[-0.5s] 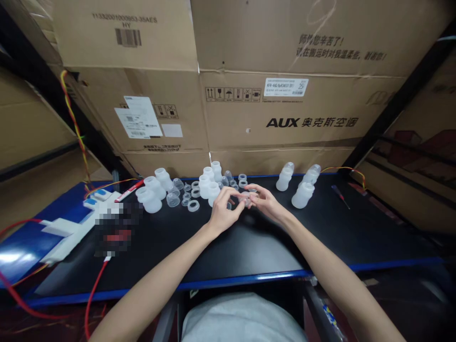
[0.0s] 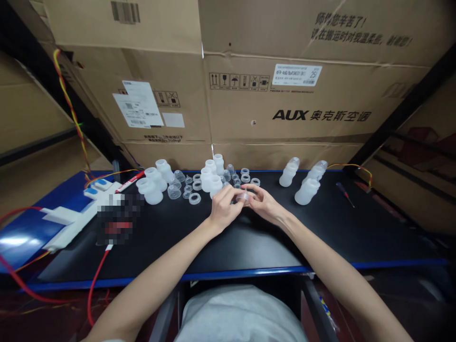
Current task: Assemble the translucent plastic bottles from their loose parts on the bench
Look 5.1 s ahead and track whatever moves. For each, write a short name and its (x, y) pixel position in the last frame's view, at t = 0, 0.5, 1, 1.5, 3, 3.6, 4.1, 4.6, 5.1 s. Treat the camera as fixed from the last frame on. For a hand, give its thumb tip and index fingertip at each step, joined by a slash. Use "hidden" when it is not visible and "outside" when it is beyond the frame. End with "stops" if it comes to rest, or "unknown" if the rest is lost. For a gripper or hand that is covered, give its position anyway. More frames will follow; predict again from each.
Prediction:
frosted bottle body: (216, 188) (216, 188) (220, 184) (233, 192) (239, 211) (251, 185) (257, 193) (252, 194) (253, 195)
translucent screw ring: (246, 198) (250, 188) (254, 185) (245, 190) (247, 202) (263, 179) (247, 191) (242, 192) (243, 193)
clear silicone nipple: (242, 197) (247, 187) (257, 184) (253, 189) (251, 196) (271, 174) (242, 188) (237, 189) (238, 190)
clear dome cap: hidden hidden (230, 199) (230, 199) (230, 199) (230, 199) (227, 186) (233, 188) (237, 190)
left hand: (241, 194)/(243, 196) (240, 193)/(243, 183) (229, 181)/(221, 177) (248, 199)/(236, 171) (256, 228)/(239, 181) (249, 205)/(241, 185) (233, 182)/(230, 177) (239, 186)/(235, 183) (243, 191)/(239, 189)
right hand: (248, 200)/(241, 187) (254, 186)/(250, 177) (254, 186)/(254, 175) (248, 198)/(249, 181) (247, 207)/(244, 196) (262, 182)/(266, 166) (248, 194)/(249, 180) (244, 200)/(248, 178) (242, 205)/(250, 175)

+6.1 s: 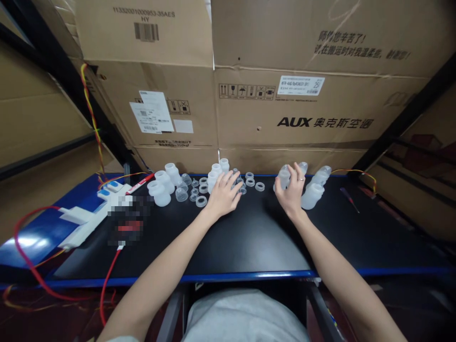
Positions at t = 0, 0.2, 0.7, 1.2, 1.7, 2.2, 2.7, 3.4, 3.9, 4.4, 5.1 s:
frosted bottle with nipple: (312, 196) (312, 196) (312, 196) (312, 196) (306, 193) (300, 190) (290, 204) (263, 200) (324, 172) (308, 187) (308, 187)
clear dome cap: hidden hidden hidden (234, 191) (236, 191) (239, 191) (244, 192) (250, 196) (332, 165) (319, 177) (316, 176)
translucent screw ring: (260, 186) (260, 186) (257, 196) (257, 197) (257, 196) (257, 196) (257, 196) (257, 196) (257, 196) (257, 196) (259, 200)
clear silicone nipple: (243, 191) (244, 192) (245, 196) (249, 205) (251, 210) (251, 210) (251, 210) (251, 210) (250, 208) (245, 196) (244, 191)
left hand: (239, 193)/(244, 184) (245, 197)/(248, 187) (241, 198)/(252, 199) (253, 210)/(257, 203) (243, 194)/(242, 189) (242, 192)/(240, 186) (248, 195)/(247, 186) (256, 201)/(253, 189) (254, 213)/(252, 208) (247, 199)/(251, 194) (247, 195)/(245, 186)
right hand: (278, 178)/(284, 166) (262, 188)/(262, 180) (254, 198)/(258, 196) (254, 201)/(254, 193) (307, 178)/(315, 166) (292, 189)/(299, 187) (285, 210)/(282, 201) (254, 208)/(256, 187) (317, 170)/(326, 166) (306, 178)/(321, 170) (255, 203)/(255, 196)

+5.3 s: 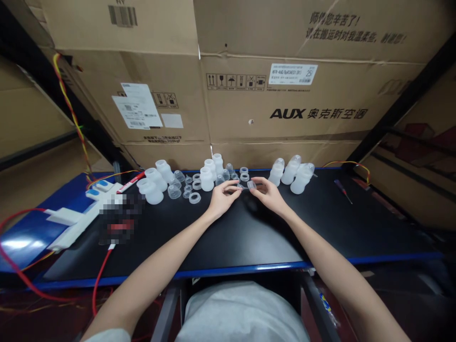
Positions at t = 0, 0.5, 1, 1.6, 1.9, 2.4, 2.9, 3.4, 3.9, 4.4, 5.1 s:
translucent screw ring: (252, 185) (246, 190) (249, 193) (251, 190) (248, 190) (254, 183) (246, 191) (247, 192) (250, 199) (250, 197) (260, 181)
clear silicone nipple: (239, 187) (243, 190) (249, 193) (254, 190) (253, 190) (259, 184) (252, 190) (253, 191) hidden hidden (256, 175)
frosted bottle body: (207, 180) (207, 180) (207, 180) (207, 180) (207, 180) (213, 175) (236, 195) (235, 194) (239, 201) (240, 200) (265, 191)
left hand: (242, 191)/(240, 182) (243, 200)/(246, 183) (244, 212)/(243, 174) (249, 212)/(247, 177) (232, 189)/(235, 176) (221, 178)/(214, 171) (242, 200)/(243, 181) (246, 202)/(243, 189) (248, 209)/(247, 194) (248, 206)/(248, 192) (222, 185)/(221, 177)
right hand: (250, 190)/(250, 181) (244, 196)/(244, 187) (248, 200)/(246, 188) (249, 198)/(247, 185) (246, 197)/(247, 186) (251, 190)/(257, 175) (248, 198)/(247, 185) (249, 193)/(253, 198) (249, 191)/(254, 203) (248, 194)/(249, 196) (257, 183)/(263, 168)

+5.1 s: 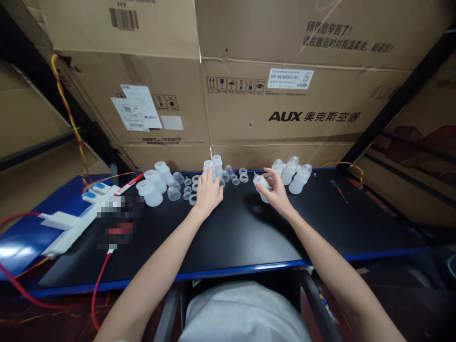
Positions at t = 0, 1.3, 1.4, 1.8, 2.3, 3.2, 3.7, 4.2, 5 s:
translucent screw ring: (260, 182) (245, 193) (244, 193) (244, 194) (242, 193) (263, 172) (269, 168) stops
clear silicone nipple: (256, 177) (240, 191) (239, 191) hidden hidden hidden hidden hidden hidden
frosted bottle body: (265, 192) (253, 197) (252, 197) (241, 205) (238, 204) (259, 182) (267, 176) stops
clear dome cap: (221, 182) (240, 191) (239, 191) (244, 192) (242, 190) (264, 167) (270, 164) stops
translucent screw ring: (244, 179) (244, 179) (244, 179) (244, 179) (244, 179) (244, 179) (244, 179) (247, 191) (248, 186)
clear silicone nipple: (236, 181) (236, 181) (236, 181) (236, 181) (236, 181) (236, 181) (236, 184) (236, 188) (241, 193)
left hand: (222, 186)/(220, 179) (245, 195)/(245, 187) (244, 195)/(245, 186) (250, 198)/(251, 182) (249, 198)/(246, 188) (238, 196)/(238, 187) (242, 193)/(240, 180) (239, 192)/(238, 183) (240, 192)/(239, 190)
right hand: (256, 184)/(263, 170) (240, 203)/(251, 174) (240, 201)/(254, 171) (236, 205)/(243, 189) (237, 208)/(242, 196) (258, 186)/(265, 189) (247, 189)/(243, 178) (245, 192)/(242, 182) (249, 184)/(249, 177)

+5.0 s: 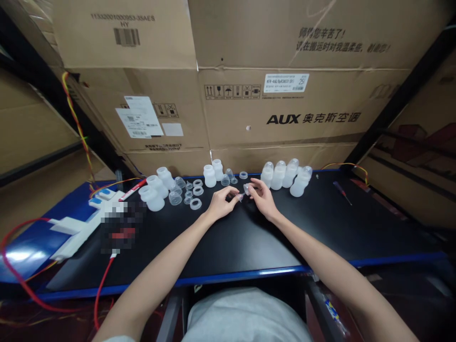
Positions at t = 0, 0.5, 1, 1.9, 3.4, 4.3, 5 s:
translucent screw ring: (248, 189) (243, 201) (242, 203) (244, 193) (247, 194) (253, 189) (250, 189)
clear silicone nipple: (240, 197) (239, 202) (240, 204) (249, 193) (252, 191) (257, 186) (245, 186)
frosted bottle body: (209, 176) (209, 176) (209, 176) (213, 176) (233, 202) (240, 195) (258, 193)
clear dome cap: (225, 180) (225, 180) (225, 180) (225, 180) (225, 180) (225, 180) (229, 189)
left hand: (240, 195)/(238, 193) (240, 200)/(240, 196) (242, 201)/(240, 202) (216, 181)/(213, 169) (237, 198)/(240, 186) (245, 201)/(243, 184) (230, 185)/(225, 181)
right hand: (248, 187)/(249, 180) (240, 207)/(240, 187) (240, 211)/(237, 193) (242, 200)/(245, 184) (252, 188)/(252, 196) (249, 188)/(252, 184) (249, 195)/(253, 174)

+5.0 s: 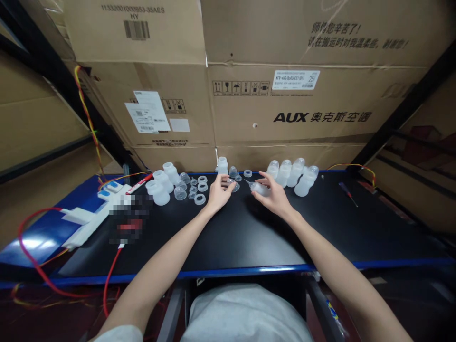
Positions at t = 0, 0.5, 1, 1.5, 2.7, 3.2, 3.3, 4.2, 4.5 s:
translucent screw ring: (255, 187) (246, 191) (246, 194) (254, 195) (251, 190) (256, 186) (256, 188) (260, 187) (274, 178)
clear silicone nipple: (250, 183) (241, 188) hidden hidden hidden (262, 181) (262, 184) hidden hidden
frosted bottle body: (263, 191) (256, 196) (255, 198) (250, 199) (250, 200) (246, 194) (244, 194) (248, 195) (267, 188)
clear dome cap: (234, 186) (239, 188) (242, 192) (256, 193) (252, 185) (267, 178) (266, 181) (267, 183) (279, 174)
left hand: (235, 183)/(230, 178) (244, 189)/(243, 184) (246, 194)/(248, 186) (259, 198)/(254, 181) (252, 193)/(250, 183) (253, 196)/(252, 191) (251, 192)/(249, 190) (255, 203)/(252, 185) (246, 198)/(245, 191)
right hand: (253, 193)/(258, 173) (247, 201)/(253, 175) (245, 207)/(248, 178) (240, 201)/(246, 181) (251, 197)/(249, 175) (262, 186)/(262, 174) (262, 187)/(261, 174) (262, 181)/(265, 177) (271, 176)/(279, 165)

